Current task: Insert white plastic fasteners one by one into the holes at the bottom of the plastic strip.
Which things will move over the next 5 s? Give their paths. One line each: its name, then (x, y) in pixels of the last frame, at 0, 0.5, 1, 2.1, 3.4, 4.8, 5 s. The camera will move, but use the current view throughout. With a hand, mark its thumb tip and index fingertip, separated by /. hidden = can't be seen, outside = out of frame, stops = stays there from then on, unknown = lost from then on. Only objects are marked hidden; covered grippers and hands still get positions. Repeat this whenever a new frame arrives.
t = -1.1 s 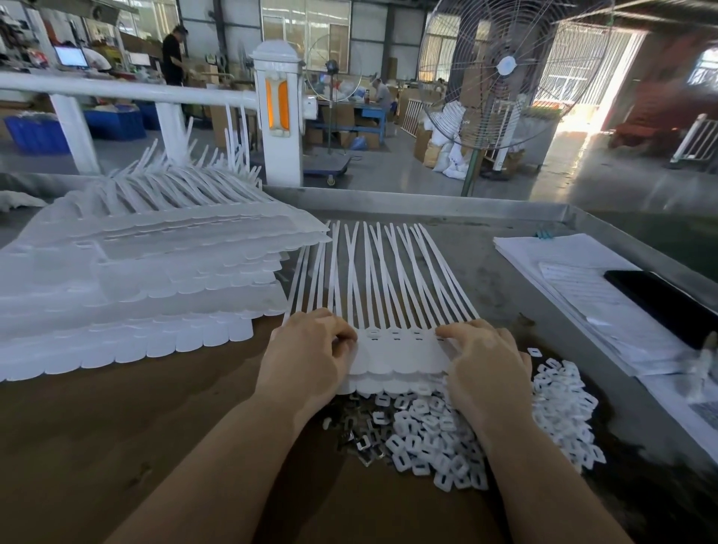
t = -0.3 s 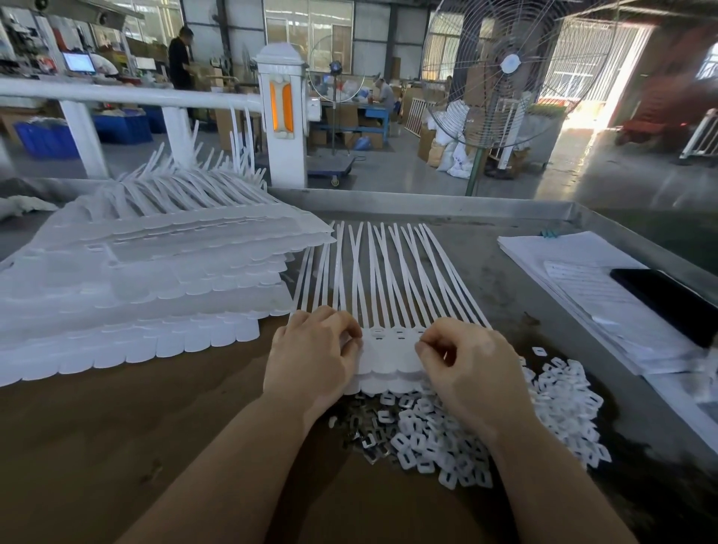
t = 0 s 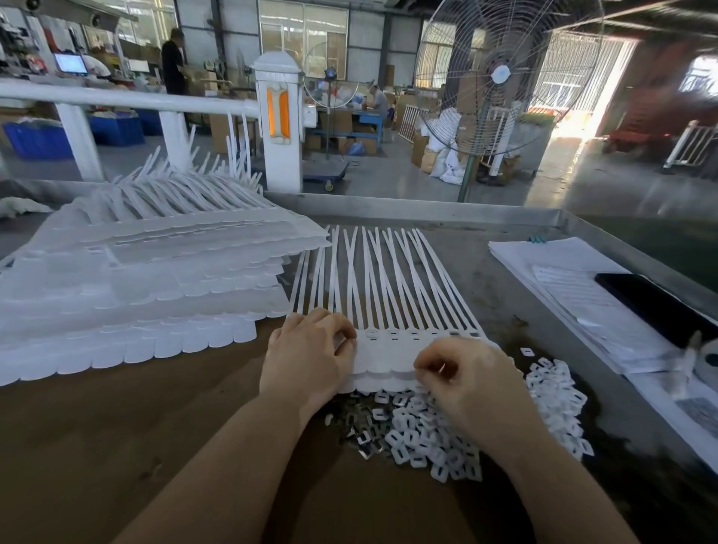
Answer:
small white plastic fastener: hidden hidden hidden hidden hidden (460, 340) (484, 331)
right hand: (413, 367)/(407, 366) (427, 356)/(428, 362) (471, 317)/(458, 317) (470, 327)/(459, 319) (477, 340)/(459, 337) (461, 325)/(456, 334) (489, 312)/(484, 320)

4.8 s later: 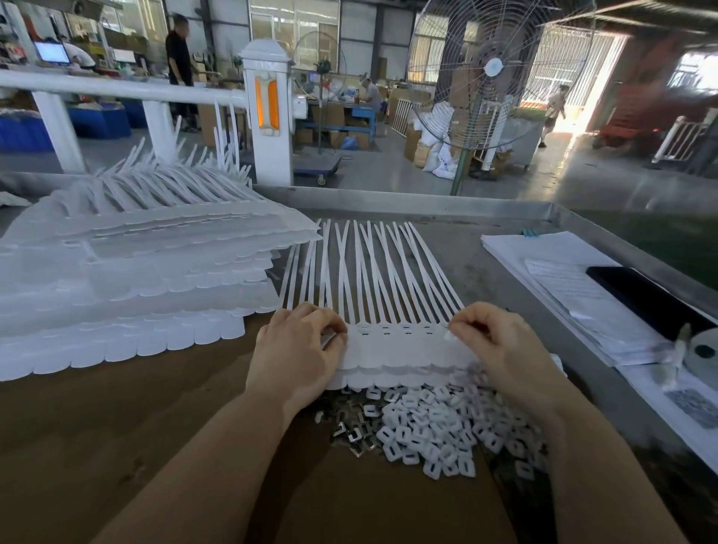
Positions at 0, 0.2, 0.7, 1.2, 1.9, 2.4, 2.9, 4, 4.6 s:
small white plastic fastener: (451, 335) (476, 325) (478, 321) (476, 324) hidden hidden hidden hidden hidden
right hand: (453, 320)/(448, 329) (481, 307)/(475, 315) (488, 309)/(477, 310) (484, 311)/(477, 312) (487, 330)/(467, 324) (489, 343)/(469, 336) (488, 338)/(466, 329) (486, 329)/(467, 324) (489, 341)/(463, 319)

